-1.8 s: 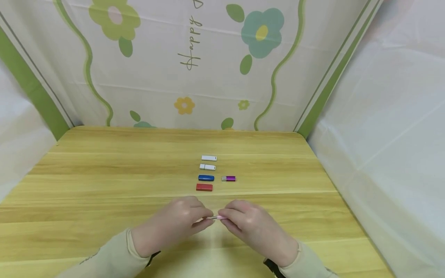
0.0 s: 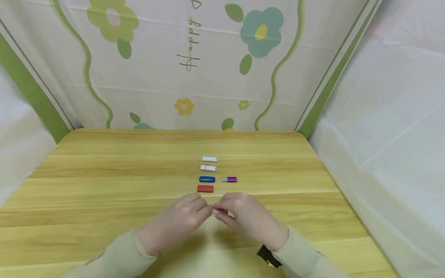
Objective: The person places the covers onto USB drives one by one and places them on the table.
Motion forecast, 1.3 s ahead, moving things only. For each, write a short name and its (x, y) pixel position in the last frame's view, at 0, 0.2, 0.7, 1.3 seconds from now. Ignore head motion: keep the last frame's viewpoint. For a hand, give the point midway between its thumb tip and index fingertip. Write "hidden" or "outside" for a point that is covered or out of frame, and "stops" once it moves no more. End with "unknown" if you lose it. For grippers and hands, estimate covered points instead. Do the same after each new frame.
pink USB drive: (216, 210) (217, 206) (224, 177) (230, 163)
left hand: (207, 211) (209, 206) (220, 183) (227, 165)
right hand: (212, 214) (214, 209) (222, 180) (231, 165)

